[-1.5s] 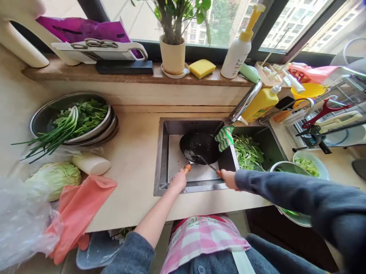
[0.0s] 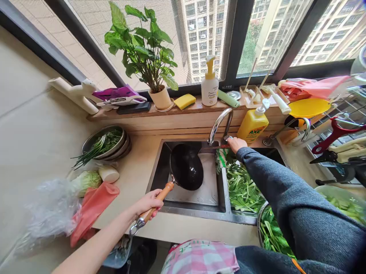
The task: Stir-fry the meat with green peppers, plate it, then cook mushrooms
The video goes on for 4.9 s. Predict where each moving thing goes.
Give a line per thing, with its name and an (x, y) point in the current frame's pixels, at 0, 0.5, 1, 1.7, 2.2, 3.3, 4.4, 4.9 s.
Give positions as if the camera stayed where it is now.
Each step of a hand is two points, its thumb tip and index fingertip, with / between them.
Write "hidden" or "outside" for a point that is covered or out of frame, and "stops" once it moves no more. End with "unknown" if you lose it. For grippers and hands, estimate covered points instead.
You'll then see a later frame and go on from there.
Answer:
metal spatula with wooden handle: (214, 148) (211, 159) (210, 173) (194, 176) (195, 192) (220, 157) (203, 175) (202, 167)
green and white striped cloth: (221, 158) (221, 158) (222, 160) (217, 158) hidden (226, 184) (226, 178) (226, 178)
chrome faucet lever: (228, 139) (235, 142) stops
left hand: (165, 205)/(167, 195) (170, 195)/(171, 192) (218, 152)/(218, 154) (194, 184)/(191, 192) (190, 203)/(184, 210) (214, 152)/(215, 155) (205, 171)/(209, 177) (167, 196)/(165, 192)
right hand: (231, 142)/(229, 142) (223, 164)/(225, 165) (208, 182)/(207, 185) (215, 161)/(215, 160) unknown

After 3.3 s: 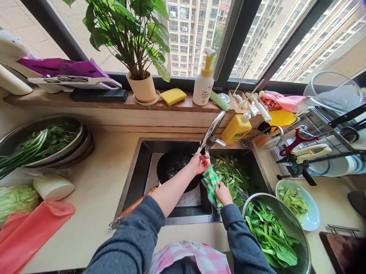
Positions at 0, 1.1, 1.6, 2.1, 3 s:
black wok with wooden handle: (175, 167) (175, 167) (172, 172) (170, 173) (172, 183)
metal spatula with wooden handle: (208, 158) (190, 178) (188, 169) (179, 180) hidden
left hand: (202, 153)/(204, 156) (193, 173)/(197, 180) (149, 205)/(146, 200) (152, 199)/(147, 201) (133, 238)/(137, 221)
right hand: (218, 185)/(216, 184) (195, 189)/(191, 173) (198, 164)/(199, 164) (183, 184)/(184, 183) unknown

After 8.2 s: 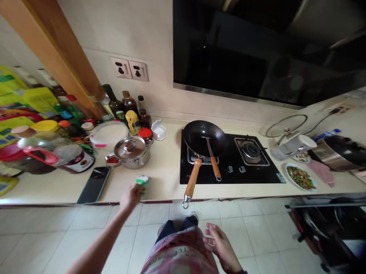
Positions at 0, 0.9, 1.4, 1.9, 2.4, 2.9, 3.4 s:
metal spatula with wooden handle: (211, 155) (212, 149) (225, 168) (216, 173) (201, 168) (208, 169) (217, 168)
green and white striped cloth: (142, 181) (247, 203) (239, 147) (239, 159) (230, 167) (237, 167) (226, 162)
left hand: (145, 187)/(144, 190) (222, 163)/(220, 165) (230, 188)/(223, 192) (222, 201)/(217, 207) (209, 197)/(204, 209) (212, 191)/(208, 202) (225, 187)/(220, 198)
right hand: (210, 223)/(206, 224) (254, 195)/(242, 196) (246, 154)/(242, 147) (241, 158)/(238, 154) (234, 168)/(227, 166) (237, 161)/(236, 157) (226, 160)/(222, 156)

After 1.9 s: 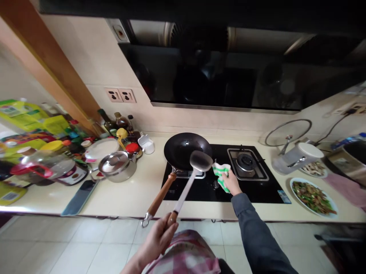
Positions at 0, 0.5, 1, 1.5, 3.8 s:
metal spatula with wooden handle: (186, 190) (170, 184) (177, 186) (185, 185) (159, 180)
green and white striped cloth: (222, 174) (217, 183) (219, 183) (191, 178) (182, 167)
left hand: (178, 224)/(172, 232) (162, 218)/(156, 233) (166, 212)/(163, 224) (179, 208)/(177, 221) (158, 205)/(159, 197)
right hand: (222, 173)/(221, 168) (220, 185)/(214, 181) (219, 176)/(218, 172) (186, 176)/(188, 172) (178, 168)/(177, 167)

